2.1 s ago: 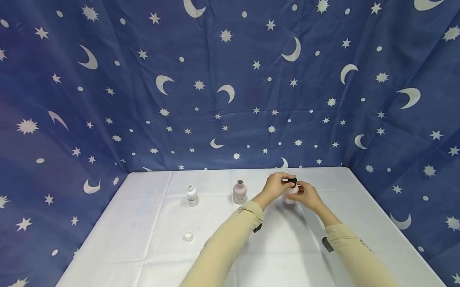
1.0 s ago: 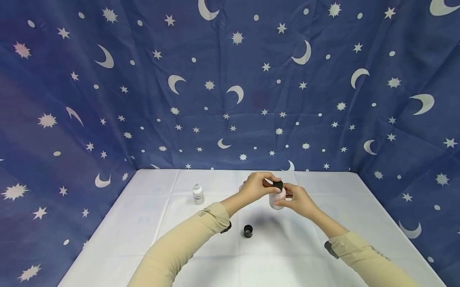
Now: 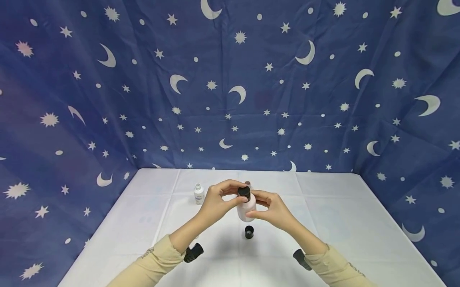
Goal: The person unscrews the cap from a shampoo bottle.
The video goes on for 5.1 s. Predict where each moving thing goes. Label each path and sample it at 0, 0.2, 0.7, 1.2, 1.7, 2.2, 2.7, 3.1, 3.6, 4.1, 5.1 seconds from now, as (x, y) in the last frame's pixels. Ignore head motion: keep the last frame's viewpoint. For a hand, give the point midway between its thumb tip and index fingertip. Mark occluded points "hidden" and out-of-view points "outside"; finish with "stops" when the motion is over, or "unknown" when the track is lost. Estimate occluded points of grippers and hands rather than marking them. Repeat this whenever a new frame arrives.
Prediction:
pale pink shampoo bottle: (247, 208) (245, 213) (245, 220) (246, 228) (251, 219) (249, 210) (249, 210) (250, 212) (250, 215) stops
black bottle cap: (244, 194) (242, 198) (243, 204) (245, 210) (250, 204) (249, 194) (247, 196) (247, 197) (247, 201) stops
left hand: (246, 193) (243, 197) (244, 202) (250, 209) (252, 203) (253, 193) (251, 195) (248, 192) (248, 197) (244, 200) (242, 191)
right hand: (245, 203) (242, 208) (241, 212) (241, 225) (245, 216) (243, 207) (244, 208) (244, 209) (244, 213) (241, 212) (244, 215)

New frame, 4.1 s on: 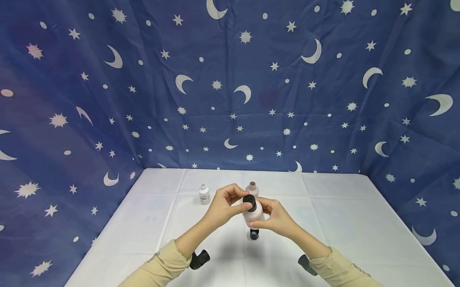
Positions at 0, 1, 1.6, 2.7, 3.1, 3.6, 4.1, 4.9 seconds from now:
left hand: (249, 201) (247, 191) (249, 203) (245, 194) (251, 204) (247, 210) (252, 206) (251, 199)

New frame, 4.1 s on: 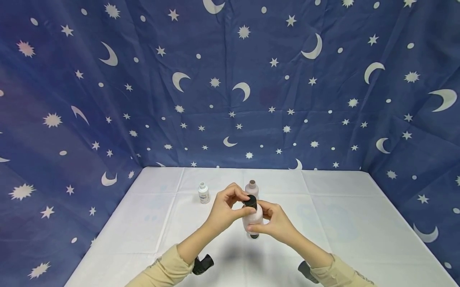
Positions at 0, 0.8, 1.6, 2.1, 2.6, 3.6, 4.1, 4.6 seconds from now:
pale pink shampoo bottle: (253, 219) (253, 221) (254, 218) (254, 217) (253, 221) (252, 224) (252, 225) (252, 229)
left hand: (251, 206) (250, 199) (252, 209) (253, 201) (252, 196) (251, 207) (254, 205) (250, 201)
right hand: (245, 215) (247, 216) (246, 216) (246, 214) (246, 217) (245, 221) (244, 221) (245, 225)

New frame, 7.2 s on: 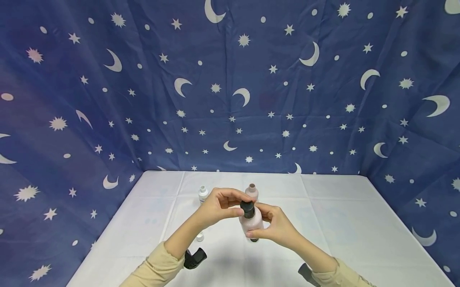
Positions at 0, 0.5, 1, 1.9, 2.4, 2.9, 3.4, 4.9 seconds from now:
black bottle cap: (247, 208) (247, 205) (248, 206) (250, 203) (248, 202) (249, 202) (248, 201) (247, 197)
left hand: (247, 206) (250, 203) (251, 197) (248, 197) (247, 197) (249, 199) (250, 197) (247, 195)

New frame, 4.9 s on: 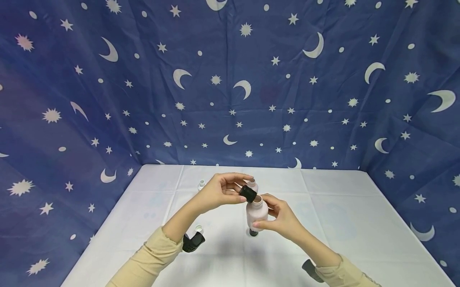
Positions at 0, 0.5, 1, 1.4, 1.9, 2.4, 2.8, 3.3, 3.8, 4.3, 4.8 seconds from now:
pale pink shampoo bottle: (257, 214) (264, 214) (273, 216) (279, 213) (285, 207) (292, 196) (294, 189) (295, 186) (300, 192) stops
black bottle cap: (248, 193) (248, 194) (247, 200) (247, 207) (248, 210) (253, 217) (264, 222) (273, 227) (282, 226) (288, 230) (303, 234)
left hand: (248, 191) (246, 198) (247, 201) (248, 208) (250, 212) (255, 218) (265, 224) (275, 228) (283, 227) (291, 231) (304, 236)
right hand: (251, 211) (258, 210) (266, 212) (274, 210) (281, 204) (288, 194) (291, 187) (293, 185) (298, 189) stops

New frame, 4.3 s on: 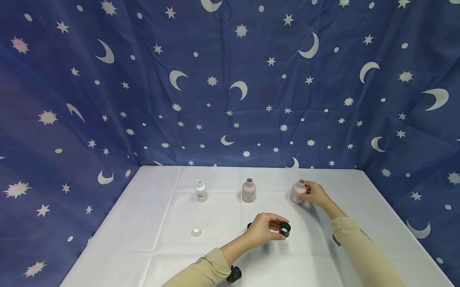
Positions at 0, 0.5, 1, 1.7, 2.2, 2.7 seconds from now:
black bottle cap: (285, 230) (300, 233) (306, 228) (306, 227) (305, 231) (306, 232)
left hand: (287, 231) (301, 235) (308, 230) (305, 230) (304, 234) (305, 235)

